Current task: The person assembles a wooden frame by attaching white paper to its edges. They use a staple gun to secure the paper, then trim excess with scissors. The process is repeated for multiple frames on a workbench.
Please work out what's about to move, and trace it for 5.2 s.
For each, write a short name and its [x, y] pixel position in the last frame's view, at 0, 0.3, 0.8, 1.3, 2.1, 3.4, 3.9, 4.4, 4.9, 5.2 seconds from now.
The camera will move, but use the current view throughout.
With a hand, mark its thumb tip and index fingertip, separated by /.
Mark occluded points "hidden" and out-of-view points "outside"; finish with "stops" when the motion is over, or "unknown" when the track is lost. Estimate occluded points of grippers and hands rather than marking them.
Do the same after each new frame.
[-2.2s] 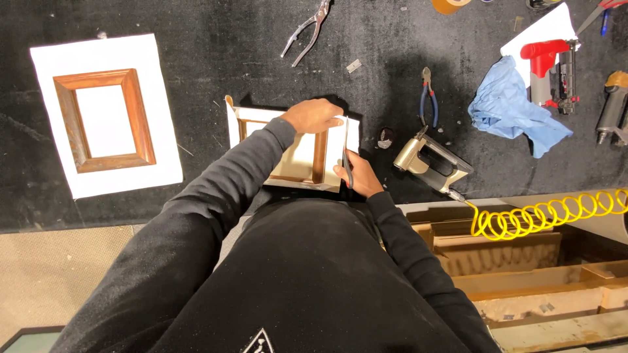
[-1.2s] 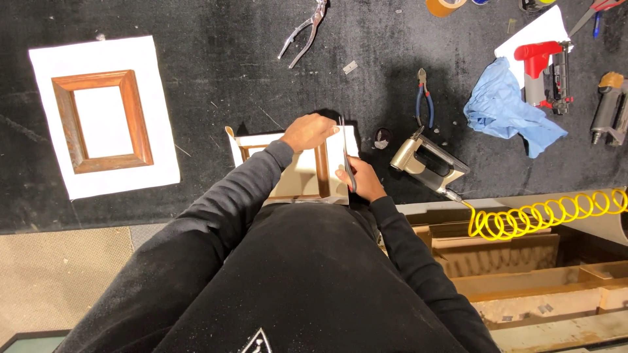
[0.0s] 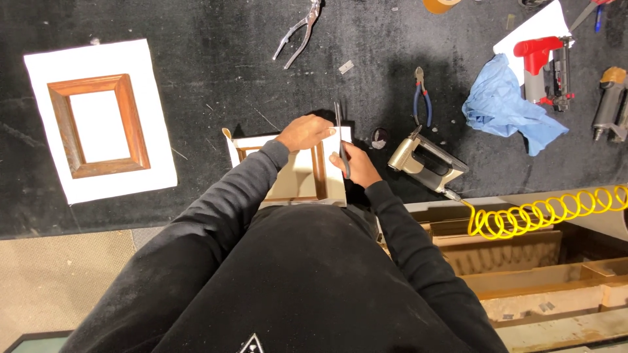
wooden frame wrapped in white canvas: [291, 169] [290, 167] [261, 139] [258, 124] [258, 124] [258, 124] [258, 124] [359, 154] [377, 160] [366, 151]
red and black handled scissors: [341, 143] [347, 139] [384, 105] [461, 134] stops
strip of white canvas: hidden [356, 140] [356, 140] [363, 163] [540, 240] hidden hidden hidden hidden hidden
left hand: [333, 131]/[336, 131] [332, 126]/[332, 129] [315, 114]/[318, 101] [320, 185]/[325, 169] [536, 239]/[533, 233] outside [561, 286]/[567, 291] [351, 170]/[342, 157] [364, 191]/[347, 180] [316, 155]/[313, 138]
right hand: [327, 156]/[339, 162] [332, 158]/[339, 161] [375, 117]/[390, 107] [350, 158]/[353, 152] [522, 237]/[525, 238] unknown

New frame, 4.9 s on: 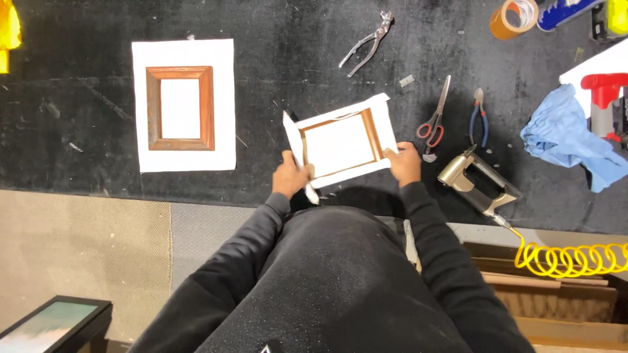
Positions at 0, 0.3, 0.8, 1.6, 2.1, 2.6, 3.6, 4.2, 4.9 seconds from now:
wooden frame wrapped in white canvas: [341, 144] [328, 136] [322, 143] [323, 141] [343, 127] [318, 115] [323, 111] [307, 128] [302, 135]
left hand: [312, 164]/[299, 156] [267, 135]/[263, 120] [261, 156]/[255, 153] [258, 153]/[258, 139] [279, 139]/[278, 109] [299, 141]/[298, 130] [286, 106]/[275, 87] [278, 115]/[266, 111] [246, 156]/[234, 149]
right hand: [385, 149]/[396, 144] [375, 120]/[380, 111] [320, 163]/[321, 149] [320, 161]/[322, 145] [295, 161]/[310, 143] [320, 162]/[324, 139] [298, 164]/[296, 139] [325, 110]/[326, 108] [327, 129]/[317, 126]

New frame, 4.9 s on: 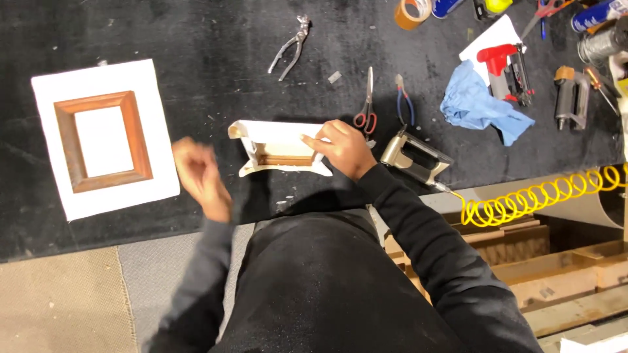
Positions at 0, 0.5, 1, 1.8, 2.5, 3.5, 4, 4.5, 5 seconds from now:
wooden frame wrapped in white canvas: [283, 145] [284, 147] [274, 147] [279, 158] [280, 161] [287, 165] [285, 164] [290, 150] [296, 143]
silver canvas pliers: [291, 48] [291, 48] [287, 50] [284, 186] [290, 179] [292, 187] [299, 183] [298, 161] [304, 161]
left hand: [233, 164]/[220, 157] [258, 32]/[251, 30] [286, 73]/[278, 58] [299, 227]/[301, 194] [308, 210]/[299, 187] [311, 221]/[307, 196] [320, 216]/[319, 194] [320, 197]/[319, 180] [325, 194]/[322, 161]
right hand: [312, 141]/[302, 138] [312, 153]/[315, 154] [308, 146]/[315, 144] [311, 140]/[305, 139] [311, 147]/[305, 149] [314, 145]/[306, 147] [313, 142]/[305, 143] [313, 116]/[309, 115] [323, 117]/[316, 120]

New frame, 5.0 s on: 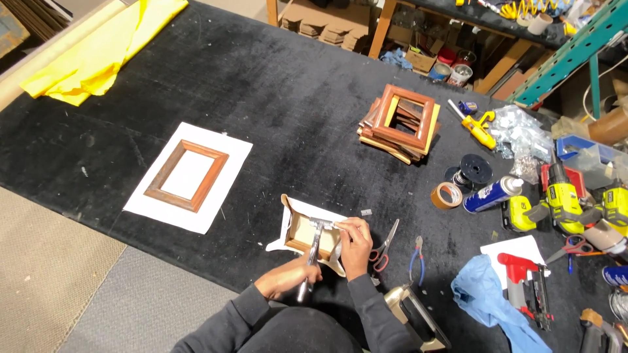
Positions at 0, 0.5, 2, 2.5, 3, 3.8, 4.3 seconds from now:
champagne metal pneumatic staple gun: [413, 317] [413, 317] [413, 317] [413, 317] [413, 317] [371, 301] [316, 263]
left hand: [313, 280]/[326, 257] [323, 269]/[320, 267] [308, 269]/[310, 260] [310, 261]/[310, 261] [308, 264]/[307, 266] [303, 274]/[305, 275] [313, 274]/[312, 272]
right hand: [343, 226]/[337, 225] [341, 232]/[335, 230] [338, 230]/[334, 229] [337, 232]/[334, 232] [342, 252]/[348, 239] [361, 329]/[371, 315] [303, 293]/[317, 272]

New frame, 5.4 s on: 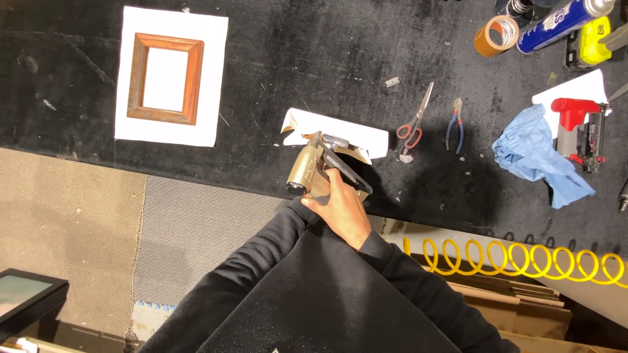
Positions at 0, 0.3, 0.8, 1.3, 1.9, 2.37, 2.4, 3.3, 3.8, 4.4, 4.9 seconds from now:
champagne metal pneumatic staple gun: [324, 169] [323, 171] [320, 173] [323, 176] [397, 194] [448, 178] stops
left hand: [333, 171]/[333, 162] [317, 179]/[318, 171] [309, 193]/[309, 188] [330, 177]/[330, 174] [326, 166]/[327, 166] [327, 165]/[327, 166] [327, 164]/[328, 165] [328, 164]/[327, 166] [328, 162]/[328, 163] [329, 164]/[329, 165] [329, 173]/[329, 170]
right hand: [305, 200]/[324, 177] [303, 202]/[324, 179] [301, 204]/[324, 183] [299, 206]/[324, 188] [379, 215]/[397, 193] [413, 176]/[433, 166] [406, 170]/[422, 162] [397, 132]/[405, 136] [386, 133]/[404, 112] [391, 144]/[384, 128] [380, 144]/[395, 119]

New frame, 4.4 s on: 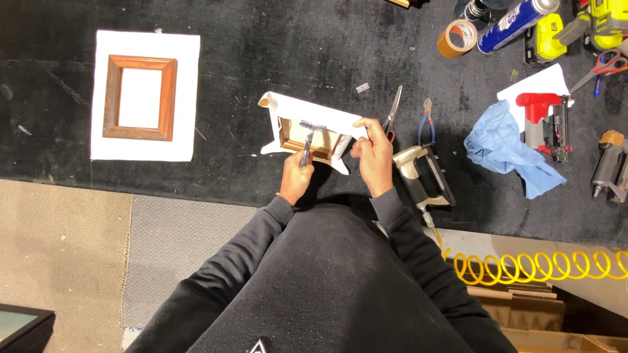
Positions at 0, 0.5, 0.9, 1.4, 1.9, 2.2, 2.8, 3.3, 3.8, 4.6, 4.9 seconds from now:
silver canvas pliers: [307, 146] [305, 152] [328, 153] [327, 156] [331, 153] [329, 158] [330, 163] [330, 156] [330, 153] [329, 139] [329, 139]
champagne metal pneumatic staple gun: [424, 176] [424, 176] [424, 176] [424, 176] [424, 176] [424, 176] [424, 176] [424, 176] [403, 173] [339, 165] [336, 166]
left hand: [308, 167]/[308, 168] [308, 175]/[308, 173] [330, 189]/[334, 178] [334, 187]/[338, 176] [332, 179]/[332, 179] [329, 178]/[329, 178] [329, 178]/[329, 177] [326, 176]/[326, 176] [325, 177]/[327, 176] [336, 176]/[333, 177] [338, 178]/[333, 175]
right hand: [362, 141]/[355, 126] [353, 142]/[364, 117] [355, 141]/[359, 110] [357, 140]/[355, 109] [357, 139]/[360, 107] [353, 145]/[358, 112] [353, 150]/[354, 121] [375, 165]/[390, 131] [397, 198]/[409, 180] [329, 191]/[342, 177] [323, 194]/[337, 178]

